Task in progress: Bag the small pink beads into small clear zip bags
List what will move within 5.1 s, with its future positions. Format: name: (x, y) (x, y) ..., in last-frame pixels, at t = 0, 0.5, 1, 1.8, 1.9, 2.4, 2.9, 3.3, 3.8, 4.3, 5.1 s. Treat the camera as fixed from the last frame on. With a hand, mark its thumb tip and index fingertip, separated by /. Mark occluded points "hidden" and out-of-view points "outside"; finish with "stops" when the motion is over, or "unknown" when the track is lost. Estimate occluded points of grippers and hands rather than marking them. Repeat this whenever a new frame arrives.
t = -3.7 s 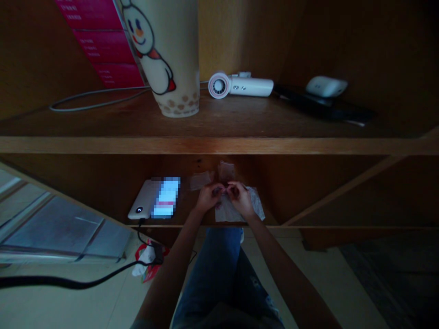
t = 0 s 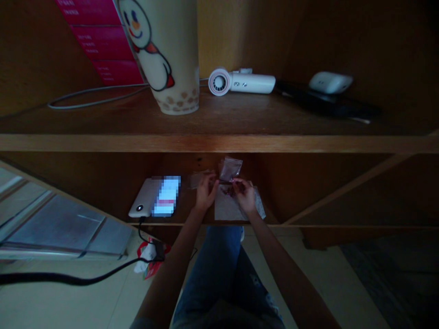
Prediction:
small clear zip bag: (201, 179) (201, 179) (201, 179) (204, 177) (204, 177) (205, 178) (222, 186) stops
left hand: (217, 182)/(216, 177) (222, 186)/(223, 185) (222, 186)/(223, 185) (210, 183)/(207, 170) (211, 183)/(207, 170) (211, 180)/(212, 178) (224, 190)/(229, 186) (225, 190)/(229, 184) (225, 192)/(230, 182) (228, 191)/(225, 174) (228, 191)/(225, 174)
right hand: (235, 183)/(233, 180) (231, 186)/(231, 177) (231, 186)/(233, 175) (230, 187)/(229, 182) (231, 187)/(229, 183) (231, 186)/(229, 185) (229, 186)/(227, 190) stops

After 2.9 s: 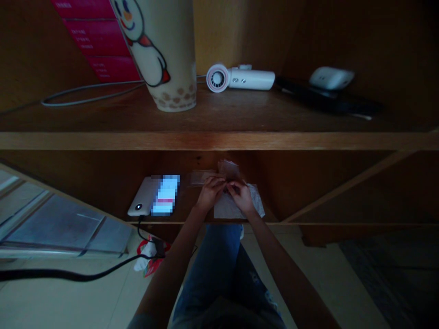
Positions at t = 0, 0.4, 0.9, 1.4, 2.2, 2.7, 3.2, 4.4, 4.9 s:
left hand: (223, 188)/(228, 184) (224, 188)/(228, 182) (225, 190)/(229, 180) (227, 189)/(224, 172) (227, 190)/(224, 173) (227, 189)/(223, 173) (221, 182)/(222, 180) (212, 177)/(212, 176) (212, 177)/(213, 176)

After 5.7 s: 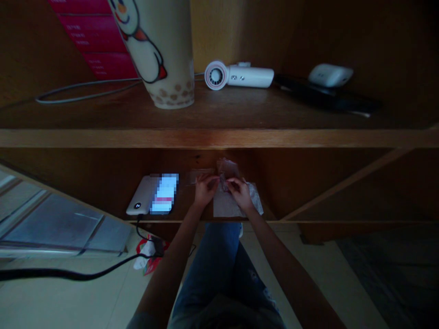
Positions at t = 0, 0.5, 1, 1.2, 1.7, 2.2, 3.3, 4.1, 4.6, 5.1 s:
left hand: (218, 180)/(220, 178) (211, 176)/(212, 174) (210, 176)/(211, 174) (211, 176)/(212, 174) (211, 176)/(212, 175) (211, 176)/(212, 175) (219, 181)/(221, 180) (210, 176)/(212, 175) stops

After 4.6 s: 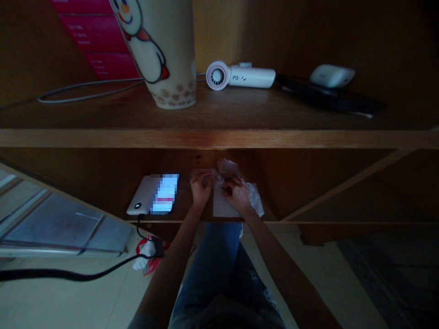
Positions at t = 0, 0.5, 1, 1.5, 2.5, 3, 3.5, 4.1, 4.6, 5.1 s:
small clear zip bag: (217, 179) (217, 178) (217, 178) (223, 182) (222, 181) (220, 178) (220, 178) (220, 178) (222, 180) (224, 184)
left hand: (211, 176)/(212, 175) (211, 177)/(212, 175) (211, 177)/(212, 175) (218, 181)/(220, 179) (217, 179)/(218, 178) (214, 177)/(214, 176) (214, 177)/(215, 176) (214, 178)/(215, 177) (216, 179)/(217, 177) (219, 182)/(222, 180)
right hand: (227, 189)/(225, 189) (227, 189)/(225, 189) (229, 187)/(226, 188) (232, 182)/(231, 181) (231, 183)/(228, 184) (233, 185)/(230, 185) (236, 185)/(233, 182) (236, 185)/(233, 182) (236, 183)/(233, 179) (230, 183)/(230, 182)

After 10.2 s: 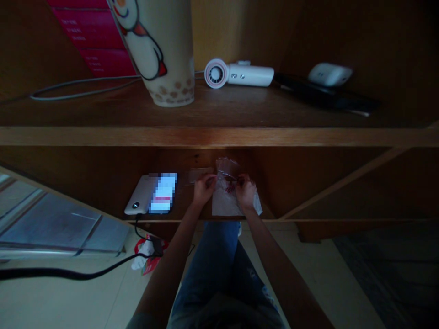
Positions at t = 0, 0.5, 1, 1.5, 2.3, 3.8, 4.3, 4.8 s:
small clear zip bag: (222, 180) (223, 181) (223, 184) (221, 182) (220, 184) (221, 188) stops
right hand: (241, 183)/(238, 176) (237, 181)/(234, 177) (230, 183)/(229, 180) (230, 182)/(230, 177) (229, 181)/(228, 184) stops

